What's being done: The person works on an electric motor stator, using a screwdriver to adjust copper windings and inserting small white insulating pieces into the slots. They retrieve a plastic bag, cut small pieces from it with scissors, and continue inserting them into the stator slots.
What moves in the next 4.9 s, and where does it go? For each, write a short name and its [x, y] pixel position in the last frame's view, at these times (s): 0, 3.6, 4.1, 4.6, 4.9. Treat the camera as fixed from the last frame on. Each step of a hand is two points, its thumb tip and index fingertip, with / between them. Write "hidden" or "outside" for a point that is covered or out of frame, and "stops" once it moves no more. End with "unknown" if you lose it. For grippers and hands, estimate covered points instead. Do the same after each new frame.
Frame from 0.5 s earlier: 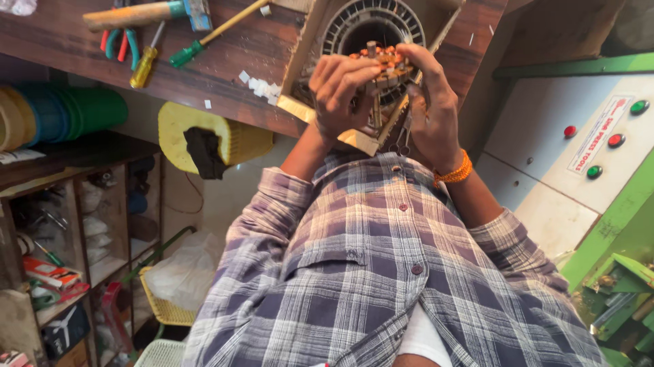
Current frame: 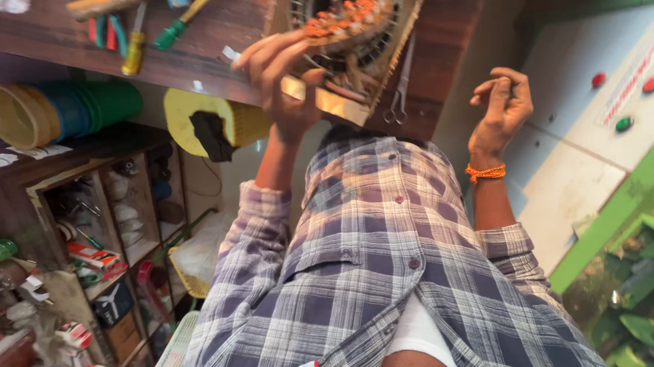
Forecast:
small green screwdriver: hidden [430, 141] [422, 196] [462, 42] hidden
small white insulating piece: hidden hidden hidden [343, 146] [342, 117]
left hand: [322, 69]/[302, 48] [452, 145]/[462, 131] [417, 206]/[418, 192] [334, 151]/[334, 135] [332, 123]/[336, 115]
right hand: [503, 76]/[492, 73] [436, 129]/[439, 131] [418, 198]/[426, 196] [459, 31]/[472, 34] [451, 20]/[457, 13]

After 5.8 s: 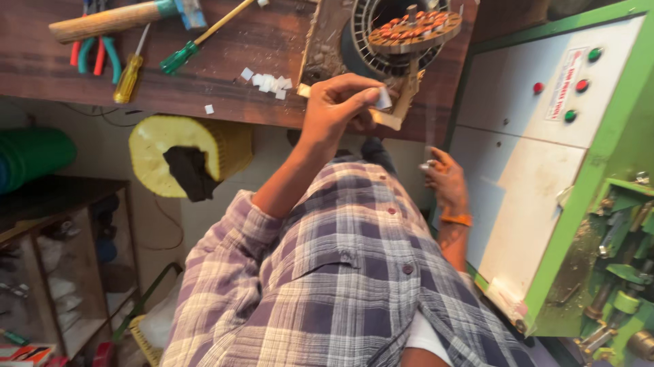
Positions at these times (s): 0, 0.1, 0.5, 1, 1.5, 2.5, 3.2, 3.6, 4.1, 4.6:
steel scissors: [429, 138] [456, 146] [440, 139] [435, 127] [436, 126] [554, 86] [436, 122] [439, 126] [470, 90] hidden
small white insulating piece: [383, 98] [394, 101] [421, 93] [413, 86] [414, 87] [418, 75] [414, 82] [412, 82] [387, 76] [401, 113]
left hand: [374, 93]/[380, 88] [384, 97]/[390, 92] [417, 84]/[415, 87] [410, 76]/[410, 78] [411, 78]/[410, 78] [409, 75]/[405, 73] [406, 82]/[408, 73] [405, 83]/[408, 75] [382, 78]/[382, 77] [394, 110]/[394, 105]
right hand: [420, 164]/[427, 144] [438, 168]/[438, 152] [428, 186]/[407, 154] [429, 176]/[407, 147] [430, 176]/[409, 149] [471, 142]/[448, 104] [424, 176]/[403, 151] [425, 172]/[406, 152] [444, 128]/[437, 119] [439, 133]/[433, 116]

